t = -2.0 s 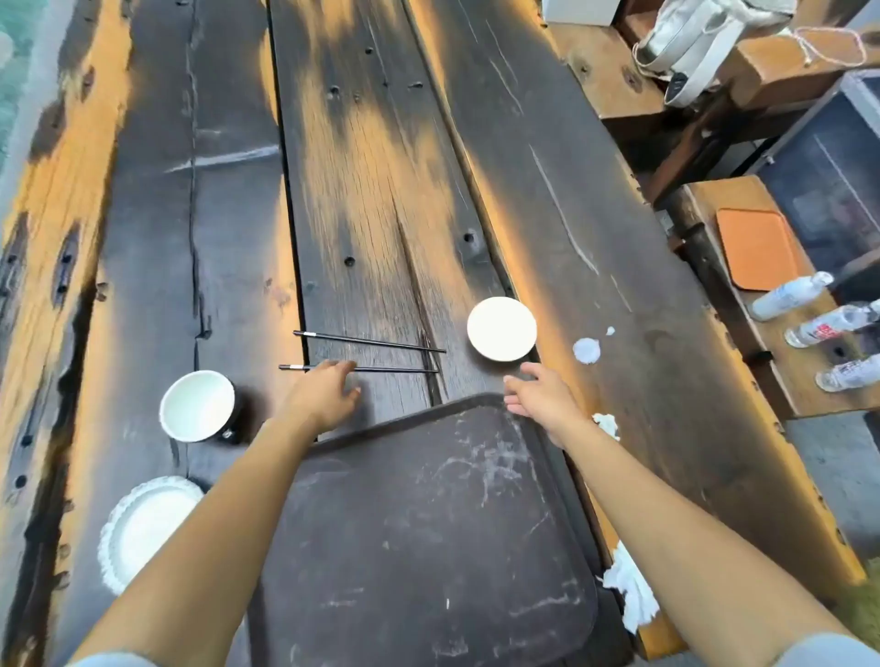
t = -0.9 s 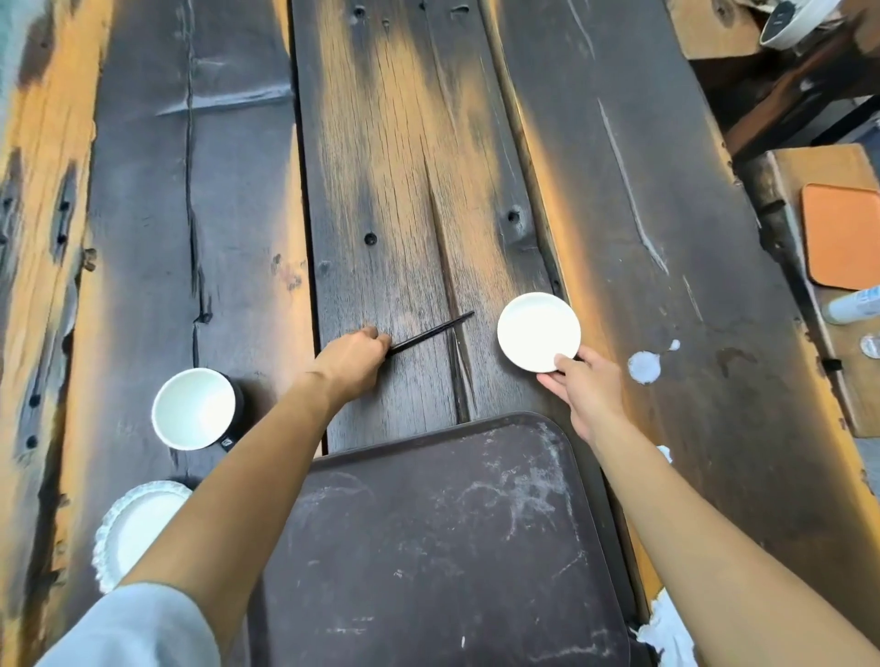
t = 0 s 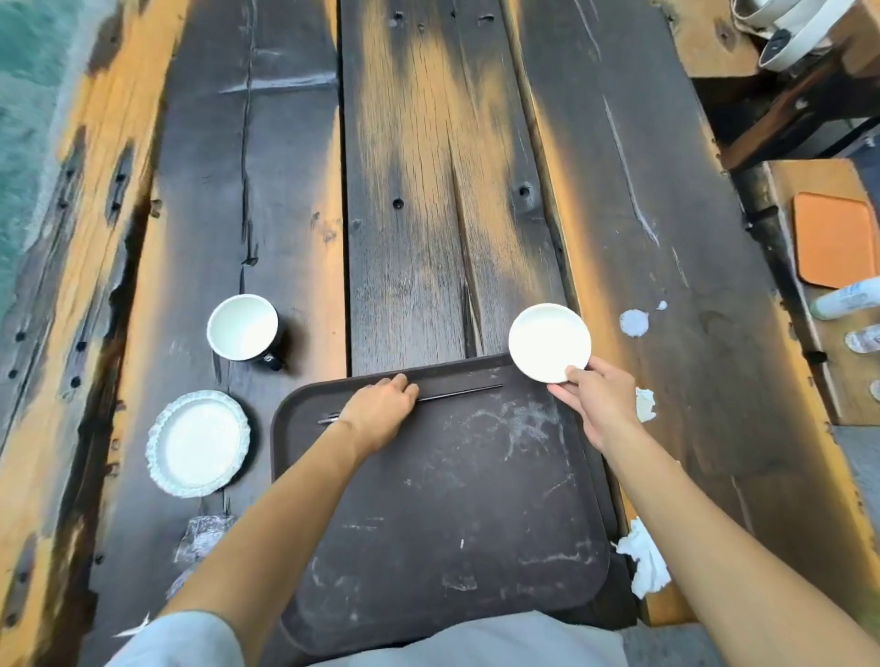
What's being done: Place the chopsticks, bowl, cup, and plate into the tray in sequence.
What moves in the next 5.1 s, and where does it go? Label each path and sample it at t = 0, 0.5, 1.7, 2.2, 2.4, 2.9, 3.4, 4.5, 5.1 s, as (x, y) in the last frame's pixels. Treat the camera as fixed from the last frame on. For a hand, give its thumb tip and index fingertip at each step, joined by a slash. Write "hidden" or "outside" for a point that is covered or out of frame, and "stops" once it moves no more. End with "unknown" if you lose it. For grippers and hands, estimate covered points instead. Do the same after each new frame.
pair of black chopsticks: (413, 402) (415, 396) (412, 387) (417, 388) (420, 389) (423, 386) (413, 389) stops
small white bowl: (550, 342) (538, 368) (527, 376) (527, 378) (525, 379) (526, 380) (517, 383) stops
white plate with patterned rim: (198, 443) (198, 443) (198, 443) (198, 443) (198, 443) (198, 443) (198, 443) (213, 442) (231, 429)
left hand: (385, 404)/(403, 394) (386, 404)/(405, 390) (390, 397)/(405, 390) (398, 399)/(416, 388) (402, 397)/(420, 385) (407, 395)/(423, 382) (314, 410)/(310, 388) (160, 472)/(166, 467) (178, 461)/(184, 453)
right hand: (565, 373)/(574, 353) (558, 395)/(566, 374) (547, 401)/(553, 379) (545, 403)/(550, 382) (544, 405)/(550, 384) (544, 405)/(552, 386) (488, 355)/(484, 335) (257, 360)/(268, 365) (266, 358)/(276, 361)

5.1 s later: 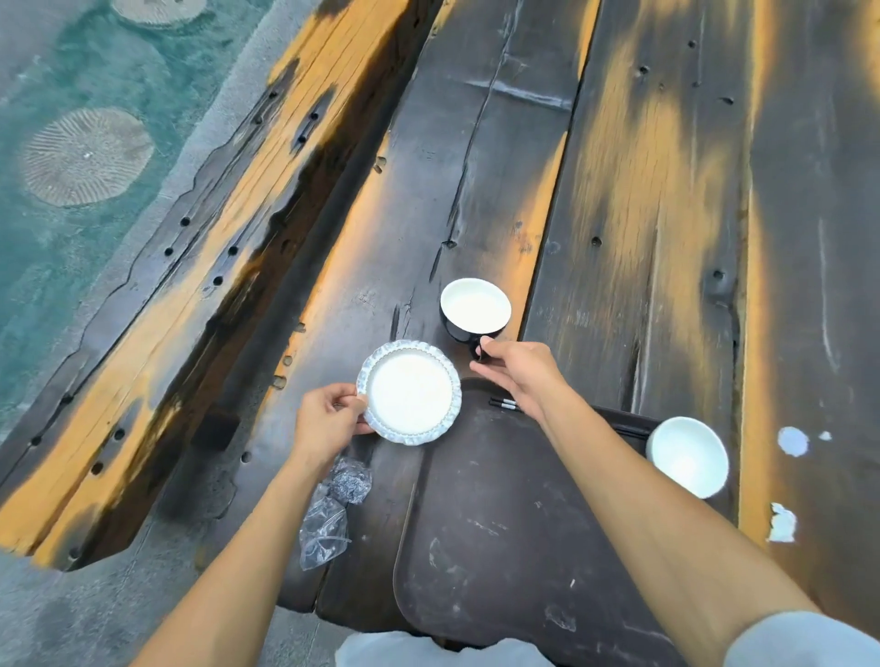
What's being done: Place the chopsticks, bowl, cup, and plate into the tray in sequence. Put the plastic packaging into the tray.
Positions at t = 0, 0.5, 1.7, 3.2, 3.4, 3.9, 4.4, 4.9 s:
black cup with white interior: (474, 309) (533, 382) (492, 432) stops
white plate with patterned rim: (408, 392) (470, 446) (480, 436) stops
small clear plastic wrapper: (348, 480) (348, 480) (348, 480) (348, 480) (348, 480) (343, 474) (409, 524) (489, 544)
larger crumpled clear plastic wrapper: (323, 531) (323, 531) (323, 531) (323, 531) (323, 531) (316, 529) (358, 543) (442, 544)
left hand: (361, 403)/(369, 399) (424, 467)/(430, 458) (449, 474)/(444, 466) (380, 514)/(379, 503) (332, 535)/(309, 494) (341, 547)/(309, 506) (386, 569)/(358, 525) (461, 580)/(442, 523)
right hand: (481, 346)/(482, 351) (536, 427)/(529, 437) (480, 477)/(474, 481) (452, 531)/(452, 522) (392, 525)/(395, 493) (354, 482)/(362, 452) (423, 521)/(425, 522) (505, 547)/(498, 548)

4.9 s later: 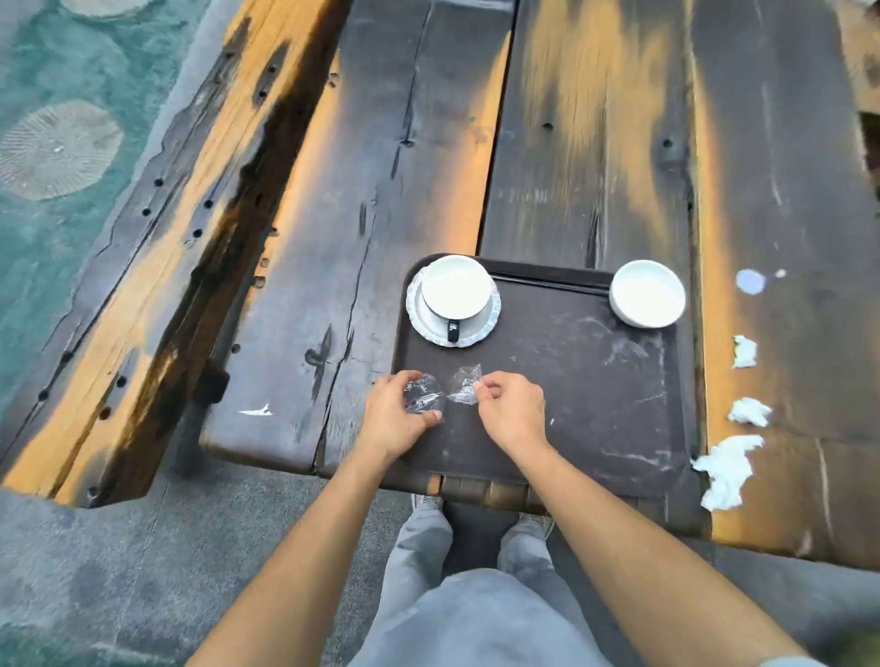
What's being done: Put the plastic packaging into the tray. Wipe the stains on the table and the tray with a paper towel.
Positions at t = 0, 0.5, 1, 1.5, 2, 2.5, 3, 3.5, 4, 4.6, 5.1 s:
small clear plastic wrapper: (466, 385) (449, 391) (461, 395) stops
larger crumpled clear plastic wrapper: (424, 395) (431, 400) (432, 400) (434, 411) stops
large crumpled white paper towel: (726, 470) (726, 470) (726, 470) (726, 470) (726, 470) (705, 484) (715, 425) (724, 341) (701, 355) (622, 386) (600, 408)
small crumpled white paper towel: (744, 352) (744, 352) (744, 352) (744, 352) (744, 352) (744, 352) (744, 352) (739, 332) hidden hidden hidden
left hand: (442, 416)/(422, 376) (449, 411)/(423, 366) (452, 422)/(428, 367) (480, 384)/(462, 346) (586, 426)/(583, 381) (627, 426)/(621, 364) (624, 424)/(619, 359) (625, 423)/(618, 360) (625, 423)/(619, 360) (619, 421)/(606, 359) (593, 433)/(581, 376)
right hand: (480, 383)/(475, 388) (459, 391)/(457, 402) (486, 393)/(473, 382) (511, 400)/(500, 387) (683, 448)/(689, 428) (738, 479)/(727, 465) (755, 431)/(741, 410) (769, 346)/(760, 321) (744, 373)/(742, 331) (683, 397)/(670, 356) (634, 421)/(658, 363)

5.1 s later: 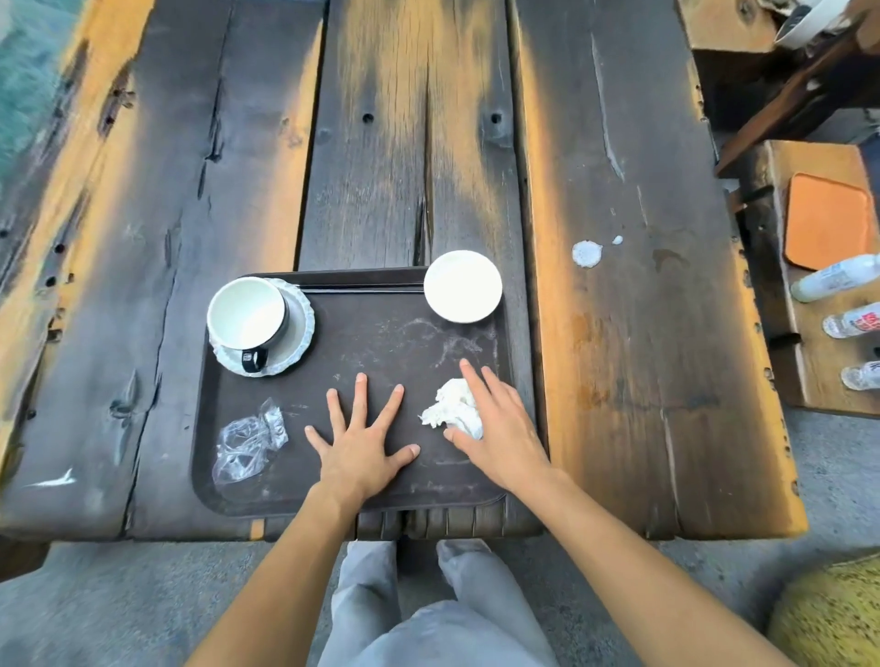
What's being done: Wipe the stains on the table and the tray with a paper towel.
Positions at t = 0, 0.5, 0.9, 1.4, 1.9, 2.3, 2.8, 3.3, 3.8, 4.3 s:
large crumpled white paper towel: (452, 410) (458, 407) (464, 406) (455, 414) (430, 472) (430, 472) hidden hidden hidden hidden
small crumpled white paper towel: hidden hidden hidden hidden (546, 354) (648, 277) (642, 282) (608, 252) (597, 257) (602, 234)
left hand: (419, 444)/(400, 385) (412, 446)/(399, 387) (404, 450)/(398, 391) (404, 446)/(401, 391) (473, 291)/(470, 284) (563, 243)/(559, 228) (558, 208)/(559, 178) stops
right hand: (449, 427)/(468, 361) (462, 407)/(465, 393) (469, 401)/(467, 390) (454, 411)/(463, 396) (549, 349)/(552, 328) (659, 278)/(654, 272) (658, 284)/(649, 279) (625, 258)/(612, 253) (611, 261)/(603, 253) (612, 241)/(605, 233)

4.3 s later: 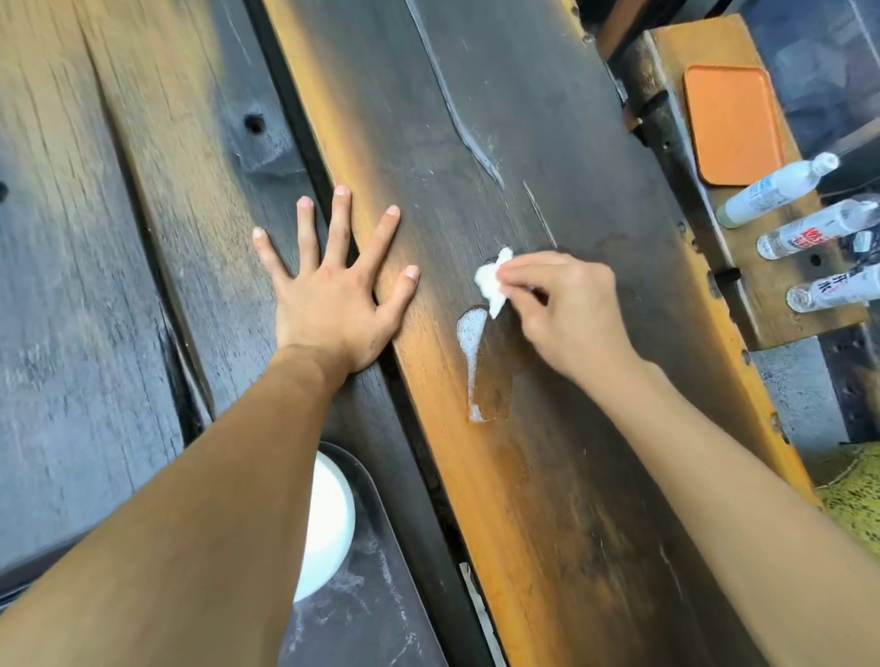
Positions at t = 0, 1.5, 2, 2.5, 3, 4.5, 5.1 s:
small crumpled white paper towel: (494, 282) (454, 378) (485, 230) (512, 245) (529, 234) (513, 201) (464, 366)
left hand: (410, 266)/(390, 208) (377, 257)/(376, 202) stops
right hand: (513, 303)/(498, 293) (481, 371)/(457, 384) (498, 243)/(479, 237) (527, 250)/(521, 238) (553, 235)/(537, 229) (531, 177)/(509, 174) (502, 347)/(475, 340)

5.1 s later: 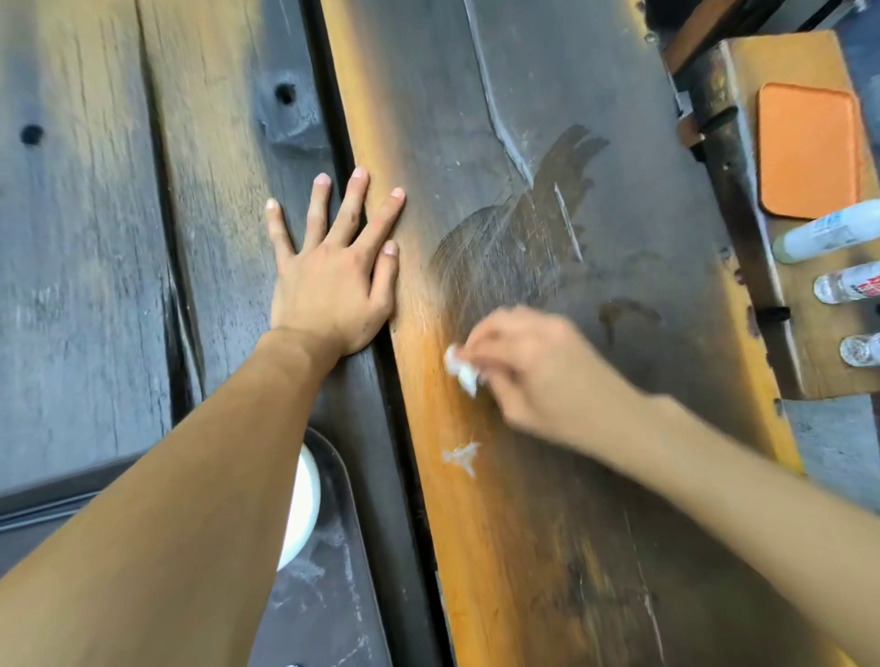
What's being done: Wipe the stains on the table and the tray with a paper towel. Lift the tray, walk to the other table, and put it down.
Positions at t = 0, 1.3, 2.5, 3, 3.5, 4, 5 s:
pair of black chopsticks: (13, 536) (13, 536) (13, 536) (13, 536) (19, 542) outside hidden
small white bowl: (296, 506) (296, 506) (296, 506) (296, 506) (255, 475) (66, 600) hidden
small crumpled white paper towel: (463, 369) (467, 519) outside outside outside outside hidden
dark brown serving tray: (296, 605) (296, 605) (296, 605) (296, 605) outside outside hidden
left hand: (388, 244)/(394, 189) (370, 272)/(376, 227) outside outside outside outside unknown
right hand: (505, 355)/(477, 344) (491, 499)/(461, 496) outside (371, 604)/(385, 612) (359, 607)/(369, 614) outside unknown

